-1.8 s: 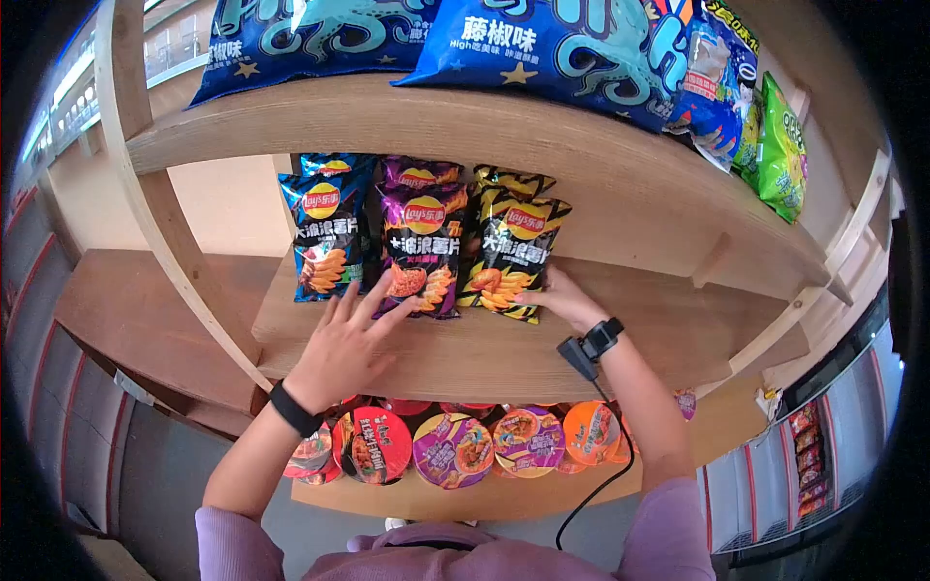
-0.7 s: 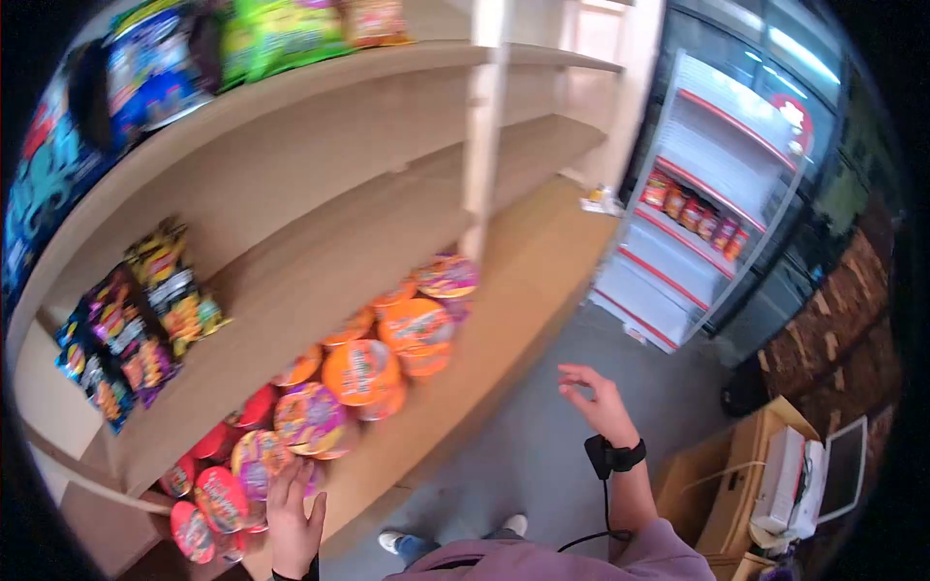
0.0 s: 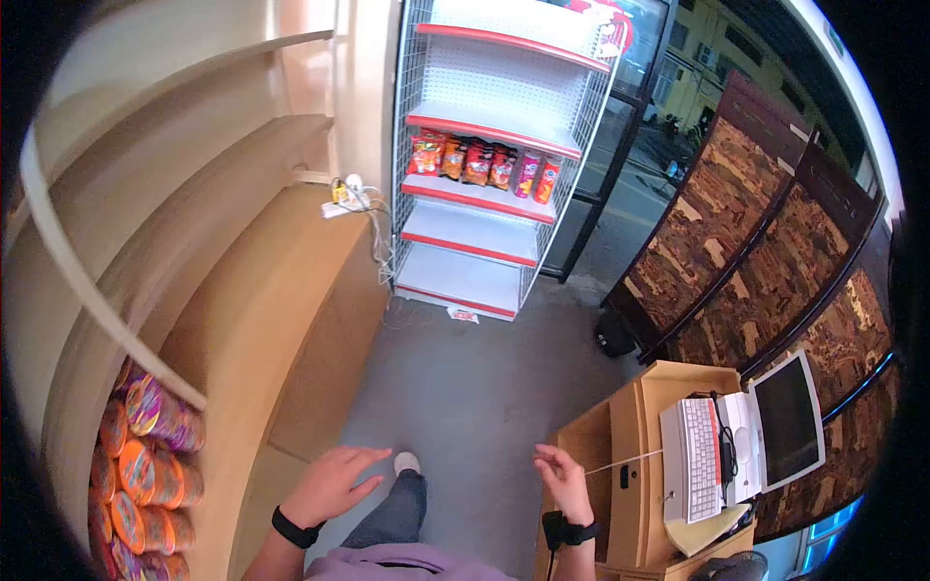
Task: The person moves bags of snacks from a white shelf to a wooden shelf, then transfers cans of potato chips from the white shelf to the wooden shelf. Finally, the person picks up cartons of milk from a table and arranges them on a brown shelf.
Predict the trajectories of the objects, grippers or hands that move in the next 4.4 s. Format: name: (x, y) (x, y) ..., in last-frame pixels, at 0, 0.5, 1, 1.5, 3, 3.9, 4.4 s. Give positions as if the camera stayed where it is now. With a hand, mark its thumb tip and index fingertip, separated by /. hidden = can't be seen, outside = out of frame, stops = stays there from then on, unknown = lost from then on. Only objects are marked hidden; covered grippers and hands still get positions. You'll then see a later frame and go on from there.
red Orion potato snack bag: (426, 154) (426, 154) (426, 154) (422, 167) (398, 199) (391, 213) (392, 212)
left hand: (381, 482)/(387, 454) (460, 265)/(469, 249) (410, 213)/(405, 206) (388, 220)/(376, 216) (408, 224)/(387, 230) (405, 238)/(385, 245) (408, 235)/(388, 245)
right hand: (538, 464)/(540, 448) (551, 295)/(553, 286) (471, 208)/(467, 210) (427, 167)/(434, 165) (489, 170)/(488, 163) (430, 155)/(431, 157) (431, 155)/(440, 156)

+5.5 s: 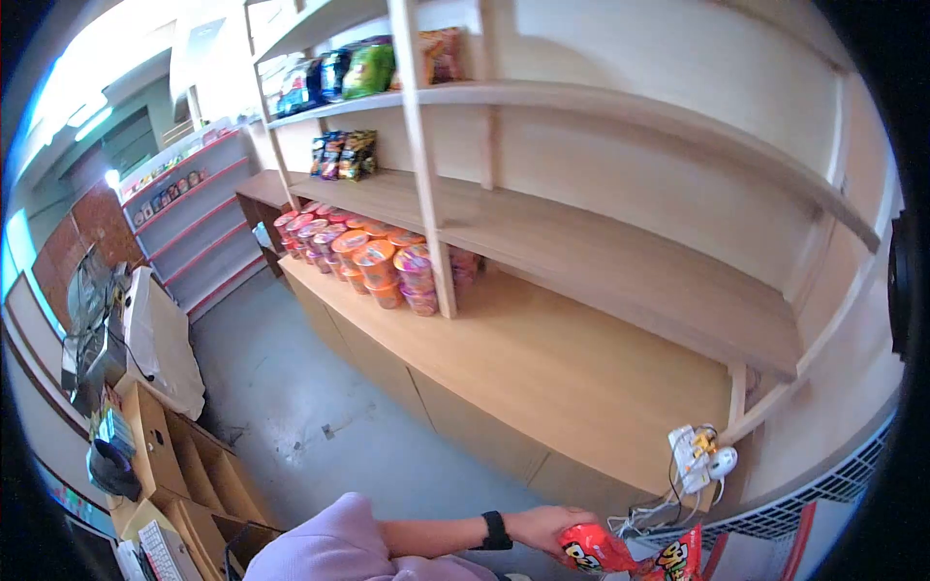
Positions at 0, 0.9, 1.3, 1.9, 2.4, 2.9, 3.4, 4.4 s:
red Orion potato snack bag: (593, 549) (280, 318) (287, 243) (285, 227) (316, 180) (367, 159) (367, 160) hidden
red Orion potato snack bag: (676, 559) (332, 270) (329, 169) (381, 151) (291, 125) (291, 125) (291, 125) hidden
left hand: (566, 565)/(598, 527) (278, 328)/(270, 315) (281, 249)/(278, 242) (277, 229)/(279, 225) (306, 182)/(315, 174) (310, 195)/(317, 189) (308, 218)/(315, 214) (319, 408)/(334, 416)
right hand: (663, 580)/outside (377, 311)/(388, 301) (357, 181)/(366, 181) (398, 152)/(410, 155) (310, 194)/(325, 175) (360, 165)/(372, 163) (358, 166)/(379, 162) (317, 505)/(331, 511)

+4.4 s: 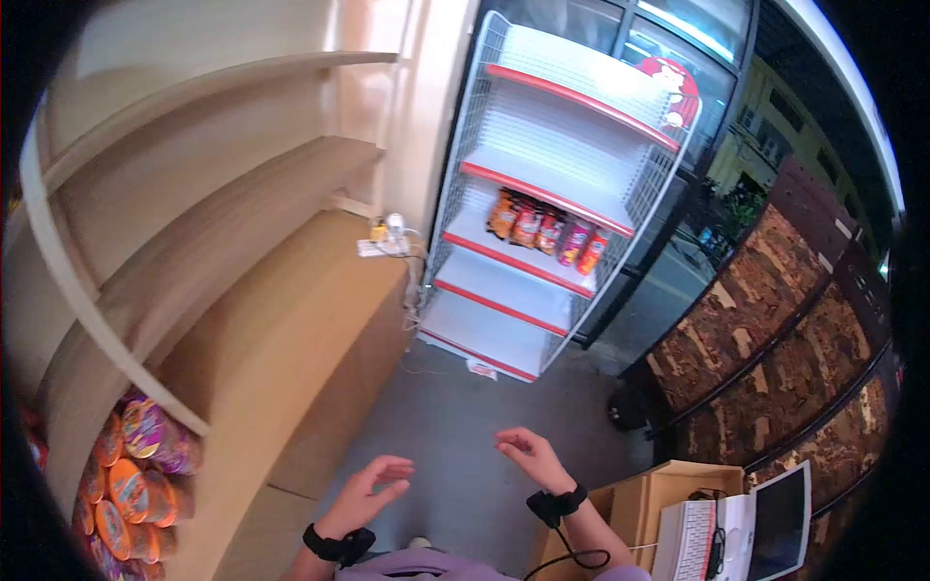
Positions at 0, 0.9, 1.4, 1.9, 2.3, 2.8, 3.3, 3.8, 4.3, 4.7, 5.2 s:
pair of orange snack bags: (503, 216) (503, 216) (503, 216) (504, 224) (502, 223) (499, 223) (484, 218) (495, 266) (505, 284) (498, 279) (493, 279)
orange and red snack bag pair: hidden hidden (490, 199) (490, 199) (490, 199) (490, 199) (490, 199) (490, 199) (490, 199) (504, 206) (490, 228)
left hand: (399, 477)/(400, 459) (487, 292)/(485, 289) (457, 287)/(452, 284) (470, 285)/(464, 283) (457, 291)/(451, 289) (457, 294)/(451, 292) (464, 278)/(458, 275) (508, 275)/(483, 268) (512, 290)/(502, 292) (508, 282)/(502, 288) (493, 284)/(495, 288)
right hand: (501, 448)/(497, 438) (526, 305)/(522, 304) (510, 228)/(508, 224) (508, 207)/(512, 199) (506, 204)/(506, 201) (506, 200)/(508, 197) (495, 204)/(496, 201) (504, 266)/(503, 263) (499, 209)/(498, 206) (509, 196)/(512, 183) (505, 225)/(507, 221)

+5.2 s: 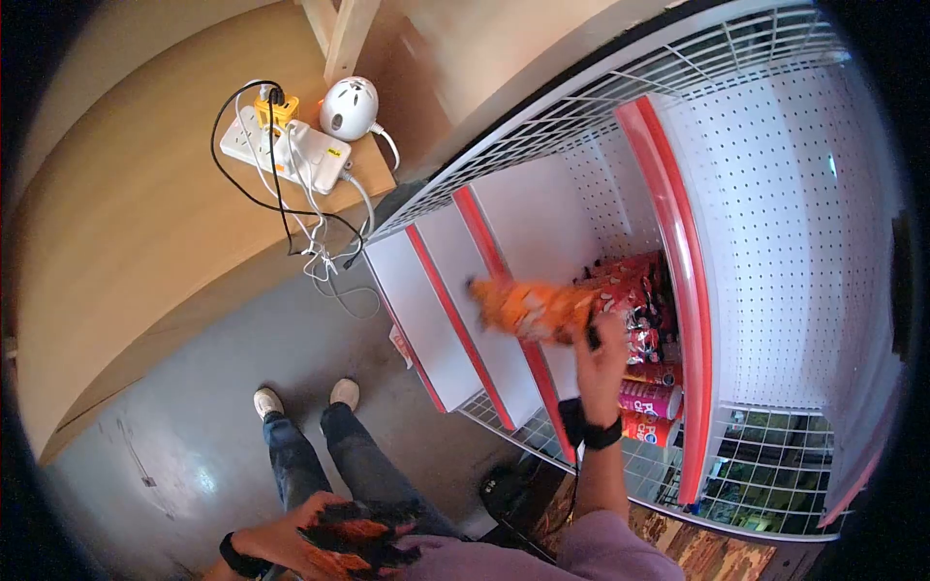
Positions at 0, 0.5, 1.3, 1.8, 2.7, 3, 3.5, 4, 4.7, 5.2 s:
pair of orange snack bags: (353, 540) (337, 549) outside hidden hidden hidden hidden hidden hidden hidden
orange and red snack bag pair: (538, 309) (580, 349) (566, 413) hidden hidden hidden hidden hidden hidden hidden
left hand: (335, 562)/(363, 520) outside/(333, 511) outside unknown
right hand: (575, 328)/(587, 319) (617, 348)/(622, 340) (605, 416)/(615, 413) unknown

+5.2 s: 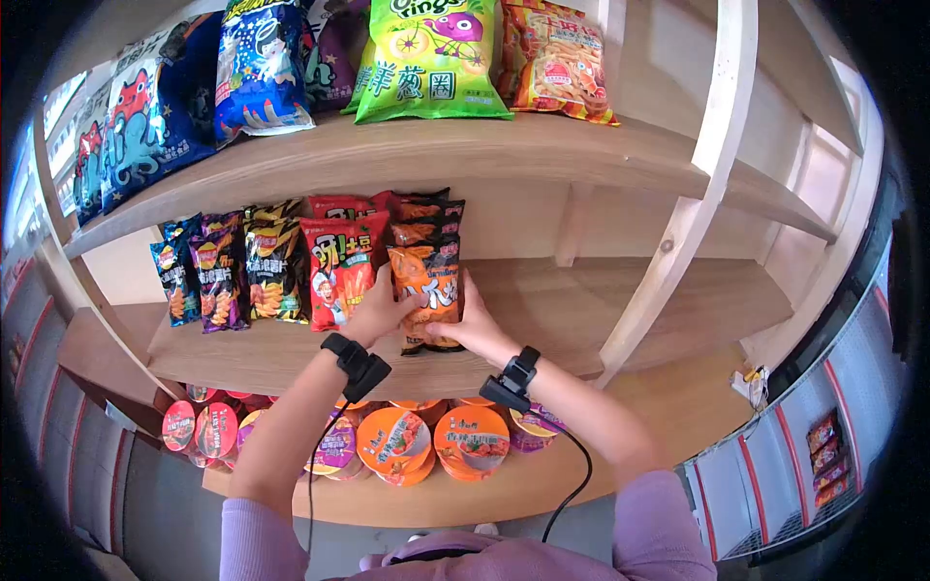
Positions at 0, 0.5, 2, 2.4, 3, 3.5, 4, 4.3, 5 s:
pair of red-and-black snack bags: (821, 433) (821, 433) (821, 433) (821, 433) (821, 433) (817, 434) (814, 436) (813, 437) (789, 483)
left hand: (426, 302)/(396, 279) (419, 296)/(385, 249) (711, 553)/(718, 537) (748, 525)/(753, 518) (766, 454)/(768, 448) (766, 455)/(766, 449) (764, 449)/(763, 444) (772, 450)/(773, 444) (800, 479)/(787, 470)
right hand: (425, 327)/(465, 262) (415, 324)/(445, 264) (754, 579)/(760, 563) (763, 562)/(765, 554) (799, 482)/(800, 477) unknown

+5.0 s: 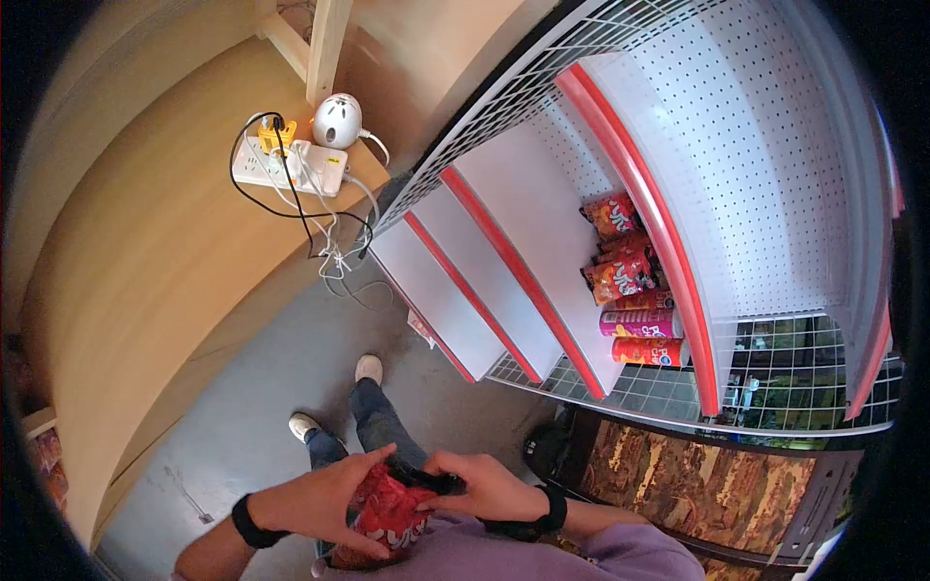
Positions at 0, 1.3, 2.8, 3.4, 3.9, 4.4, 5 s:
pair of red-and-black snack bags: (389, 508) (347, 446) hidden hidden hidden hidden hidden
left hand: (386, 557)/(390, 455) (353, 477)/(353, 431) unknown
right hand: (425, 508)/(426, 475) (602, 226)/(626, 217) unknown

